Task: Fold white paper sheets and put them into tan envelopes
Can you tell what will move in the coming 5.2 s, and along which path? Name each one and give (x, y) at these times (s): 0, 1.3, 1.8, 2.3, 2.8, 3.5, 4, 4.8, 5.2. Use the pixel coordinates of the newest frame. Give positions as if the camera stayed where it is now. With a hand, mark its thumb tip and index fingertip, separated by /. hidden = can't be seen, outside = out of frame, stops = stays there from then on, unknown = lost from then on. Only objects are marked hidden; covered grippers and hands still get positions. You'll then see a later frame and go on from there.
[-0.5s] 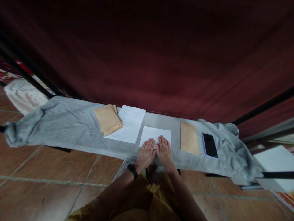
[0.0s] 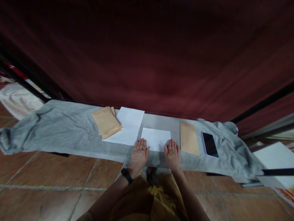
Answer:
folded white paper sheet: (155, 140) (155, 140) (157, 139) (165, 133) (157, 142) stops
left hand: (149, 149)/(147, 140) (145, 135)/(143, 133) (146, 139)/(145, 139) (148, 138)/(145, 135) (144, 140)/(147, 129) (159, 142)/(157, 135) (157, 144)/(153, 134) (158, 145)/(158, 136) (160, 145)/(161, 138)
right hand: (165, 148)/(169, 140) (165, 142)/(167, 135) (152, 151)/(155, 139) (171, 136)/(168, 132) (173, 147)/(175, 140) (159, 141)/(159, 134) (166, 142)/(170, 135) (161, 145)/(163, 137) (163, 145)/(163, 137)

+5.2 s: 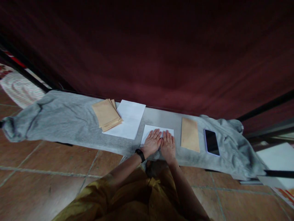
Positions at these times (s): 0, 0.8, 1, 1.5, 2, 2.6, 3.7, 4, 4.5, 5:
left hand: (160, 140)/(161, 133) (153, 136)/(150, 128) (152, 136)/(150, 128) (152, 136)/(150, 128) (150, 137)/(147, 129) (163, 144)/(161, 135) (152, 143)/(150, 133) (150, 142)/(148, 133) (159, 137)/(157, 129) (155, 138)/(157, 129)
right hand: (162, 141)/(163, 132) (164, 139)/(169, 132) (158, 135)/(161, 129) (161, 135)/(166, 129) (165, 141)/(171, 133) (166, 143)/(171, 135) (164, 143)/(167, 135) (165, 144)/(170, 136) (165, 144)/(170, 136) (157, 132)/(158, 127)

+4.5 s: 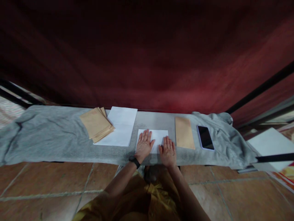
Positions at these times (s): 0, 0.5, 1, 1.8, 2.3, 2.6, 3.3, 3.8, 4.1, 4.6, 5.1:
folded white paper sheet: (153, 141) (153, 141) (153, 141) (153, 142) (153, 141) (152, 143) (157, 131) (151, 144) stops
left hand: (153, 140)/(151, 132) (150, 141)/(151, 132) (149, 139)/(149, 131) (145, 142)/(141, 133) (142, 146)/(140, 138) (141, 142)/(139, 139) (137, 136)/(141, 136) (140, 144)/(141, 134) (140, 140)/(140, 130) (148, 142)/(146, 133) (147, 144)/(144, 135)
right hand: (161, 146)/(165, 138) (151, 136)/(152, 130) (154, 137)/(157, 130) (160, 142)/(165, 135) (162, 148)/(167, 140) (162, 149)/(166, 140) (159, 140)/(156, 134) (169, 145)/(171, 138) (155, 143)/(154, 135) (152, 140)/(152, 133) (158, 141)/(161, 133)

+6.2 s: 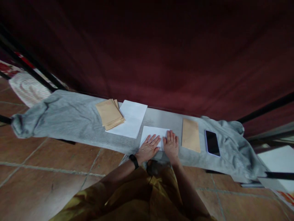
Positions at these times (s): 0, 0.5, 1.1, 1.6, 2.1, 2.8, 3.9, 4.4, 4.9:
folded white paper sheet: (156, 139) (157, 139) (156, 139) (156, 138) (158, 127) (154, 137) (156, 140) stops
left hand: (159, 148)/(161, 140) (157, 152)/(160, 145) (152, 154)/(152, 142) (151, 153)/(150, 142) (145, 147)/(144, 137) (146, 142)/(146, 143) (155, 145)/(158, 137) (154, 142)/(152, 133) (163, 143)/(164, 135)
right hand: (165, 139)/(168, 132) (155, 140)/(154, 134) (169, 144)/(171, 137) (170, 140)/(170, 143) (169, 141)/(165, 138) (166, 139)/(169, 132) (159, 142)/(156, 136) (165, 144)/(166, 135) (167, 144)/(167, 136)

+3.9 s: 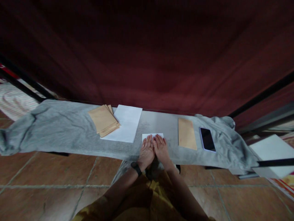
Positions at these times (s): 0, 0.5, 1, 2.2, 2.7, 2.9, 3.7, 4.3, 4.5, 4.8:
left hand: (153, 147)/(155, 139) (152, 145)/(149, 135) (161, 145)/(161, 136) (157, 150)/(157, 140) (152, 147)/(151, 138) (163, 149)/(165, 141) (150, 144)/(149, 135) (145, 150)/(151, 145) (148, 148)/(152, 146) (149, 138)/(149, 135)
right hand: (156, 144)/(154, 138) (163, 145)/(163, 136) (165, 145)/(164, 137) (161, 151)/(161, 142) (164, 155)/(163, 146) (165, 154)/(163, 146) (166, 155)/(164, 147) (166, 154)/(163, 147) (166, 151)/(163, 145) (167, 140)/(164, 140)

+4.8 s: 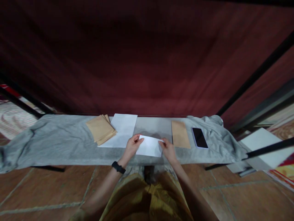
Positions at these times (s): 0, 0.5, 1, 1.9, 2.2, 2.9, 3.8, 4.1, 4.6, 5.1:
left hand: (143, 140)/(144, 138) (141, 146)/(141, 140) (152, 146)/(150, 139) (150, 146)/(146, 138) (156, 146)/(155, 139) (161, 145)/(161, 137) (158, 157)/(161, 149) (158, 161)/(160, 154) (149, 155)/(150, 149) (144, 152)/(141, 143)
right hand: (160, 142)/(158, 142) (153, 144)/(152, 137) (152, 149)/(149, 140) (156, 154)/(156, 145) (159, 157)/(156, 149) (162, 158)/(157, 152) (164, 152)/(159, 151) (157, 148)/(153, 145) (151, 147)/(149, 140) (153, 146)/(153, 138)

